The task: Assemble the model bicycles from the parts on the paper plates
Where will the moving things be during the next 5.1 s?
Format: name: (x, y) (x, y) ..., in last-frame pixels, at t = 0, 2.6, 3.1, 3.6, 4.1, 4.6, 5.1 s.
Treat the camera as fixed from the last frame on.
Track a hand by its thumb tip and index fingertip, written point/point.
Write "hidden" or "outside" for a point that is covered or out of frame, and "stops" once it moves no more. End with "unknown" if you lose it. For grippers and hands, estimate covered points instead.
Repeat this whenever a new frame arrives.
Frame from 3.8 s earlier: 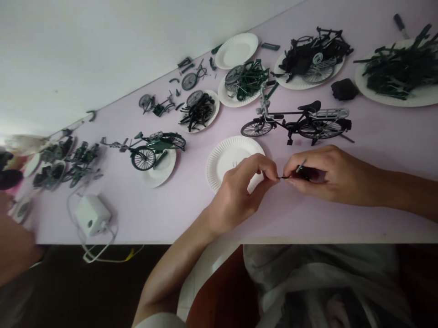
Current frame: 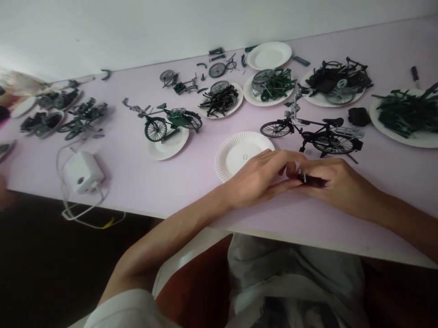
miniature black pump with silver handle: (309, 179) (392, 148) (351, 156) (343, 170) (331, 170) (329, 169) (326, 170)
left hand: (302, 185)/(305, 165) (280, 147)/(285, 147) (289, 163)/(301, 160) (296, 168)/(303, 171) (298, 170)/(304, 177) (299, 182)/(306, 177) (306, 187)/(306, 173)
right hand: (293, 183)/(302, 190) (377, 151)/(359, 137) (336, 160)/(336, 157) (332, 169)/(336, 175) (322, 175)/(329, 177) (318, 170)/(324, 173) (313, 175)/(320, 175)

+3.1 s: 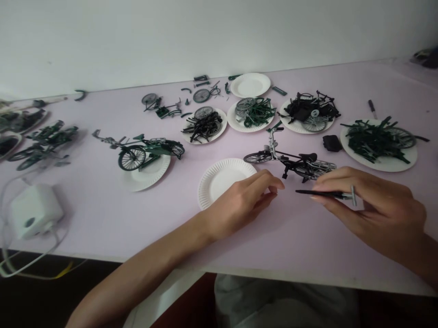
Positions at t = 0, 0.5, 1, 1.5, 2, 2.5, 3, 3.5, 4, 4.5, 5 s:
miniature black pump with silver handle: (325, 193) (320, 205) (309, 205) (308, 204) (306, 202) (306, 205) (309, 206) (312, 208) (315, 196) (313, 197) (311, 198)
left hand: (271, 194)/(283, 193) (278, 201)/(285, 203) (280, 203)/(286, 210) (283, 213)/(289, 207) (290, 219)/(288, 203) (292, 221)/(286, 201) (293, 211)/(286, 203) (288, 202)/(283, 199) (291, 201)/(288, 202) (289, 199)/(284, 192) (286, 198)/(282, 188)
right hand: (314, 195)/(312, 195) (311, 203)/(315, 210) (302, 210)/(308, 213) (298, 205)/(304, 207) (295, 208)/(301, 207) (296, 208)/(301, 210) (301, 218)/(310, 218) (302, 215)/(307, 218) (301, 201)/(311, 199) (299, 204)/(309, 199) (299, 204)/(307, 202)

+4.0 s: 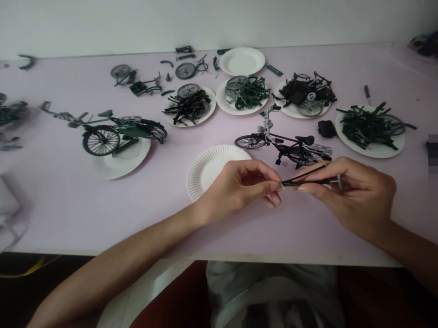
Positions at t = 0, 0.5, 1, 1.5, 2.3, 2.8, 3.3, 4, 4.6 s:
miniature black pump with silver handle: (310, 180) (308, 182) (306, 183) (304, 186) (311, 200) (307, 204) (309, 207) (316, 195) (306, 196)
left hand: (285, 187)/(282, 188) (284, 184)/(278, 178) (280, 183)/(276, 173) (280, 180)/(272, 175) (284, 195)/(287, 194) (284, 199)/(282, 199) (287, 201)/(284, 201) (291, 209)/(290, 192) (283, 199)/(289, 195)
right hand: (296, 186)/(306, 183) (294, 190)/(304, 184) (293, 189)/(303, 187) (292, 193)/(300, 195) (303, 207)/(303, 214) (299, 212)/(299, 217) (303, 214)/(303, 221) (307, 202)/(311, 211) (300, 200)/(303, 212)

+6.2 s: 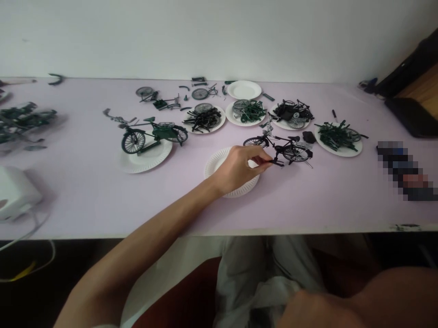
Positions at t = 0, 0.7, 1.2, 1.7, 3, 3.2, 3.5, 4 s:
black model bicycle: (279, 148) (279, 148) (279, 148) (279, 148) (282, 148) (280, 149) (276, 150) (272, 134)
miniature black pump with silver handle: (276, 162) (274, 164) (283, 162) (285, 168) (275, 169) stops
small black pannier bag: (309, 137) (309, 137) (309, 137) (309, 137) (308, 139) (308, 140) (310, 142) (314, 129)
left hand: (272, 165)/(271, 163) (272, 167)/(273, 165) (278, 171)/(281, 170) (285, 188)/(283, 188) (266, 148)/(270, 130) (261, 145)/(263, 134) (260, 146)/(257, 141) (262, 143)/(257, 141)

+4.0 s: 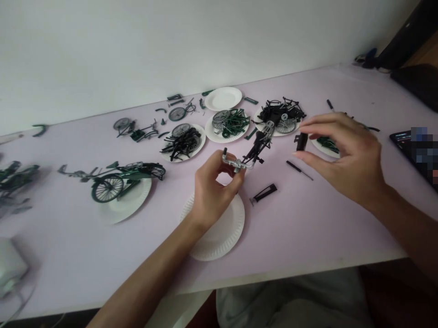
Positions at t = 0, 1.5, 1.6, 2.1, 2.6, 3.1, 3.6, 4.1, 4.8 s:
black model bicycle: (253, 151) (260, 161) (260, 161) (256, 161) (255, 163) (254, 159) (165, 178) (123, 190) (120, 187)
miniature black pump with silver handle: (264, 193) (264, 193) (264, 193) (264, 193) (264, 193) (203, 210) (120, 232) (105, 216) (118, 206)
small black pannier bag: (301, 141) (279, 151) (279, 151) (279, 151) (278, 157) (282, 156) (193, 170) (148, 185) (148, 180)
left hand: (241, 167)/(235, 167) (249, 174)/(239, 179) (250, 175)/(239, 179) (240, 171)/(234, 171) (234, 173)/(221, 180) (273, 217)/(272, 219) (115, 242)/(127, 228) (95, 230)/(104, 220) (108, 216)/(119, 207)
right hand: (299, 147)/(296, 133) (274, 197)/(264, 204) (274, 195)/(263, 203) (281, 178)/(273, 175) (275, 165)/(270, 147) (277, 167)/(276, 150) (184, 184)/(183, 167) (136, 199)/(134, 183) (134, 197)/(130, 178)

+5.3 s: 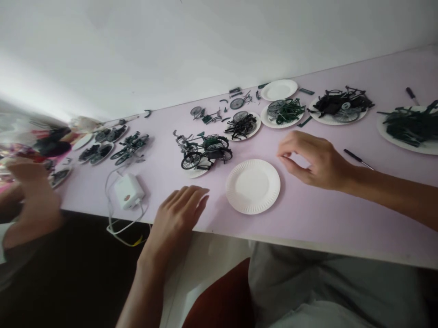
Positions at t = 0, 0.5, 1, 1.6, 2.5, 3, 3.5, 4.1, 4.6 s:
empty white paper plate: (253, 187) (253, 187) (253, 187) (299, 183) (201, 201) (194, 197) stops
small black screwdriver: (358, 159) (358, 159) (358, 159) (363, 157) (358, 159) (358, 159) (403, 133) outside outside
paper plate heaped with green parts: (412, 128) (412, 128) (412, 128) (412, 128) (412, 128) (412, 128) (412, 128) outside (357, 173)
left hand: (207, 199)/(211, 194) (279, 217)/(289, 200) (291, 143)/(288, 144) (293, 164)/(295, 149) (194, 202)/(189, 193) (195, 219)/(196, 196) (284, 205)/(299, 200) (425, 139)/(411, 146) (320, 191)/(321, 192)
right hand: (284, 158)/(281, 163) (343, 174)/(342, 173) (364, 163)/(377, 164) (368, 160)/(376, 165) (366, 165)/(373, 168) (368, 165)/(378, 169) unknown

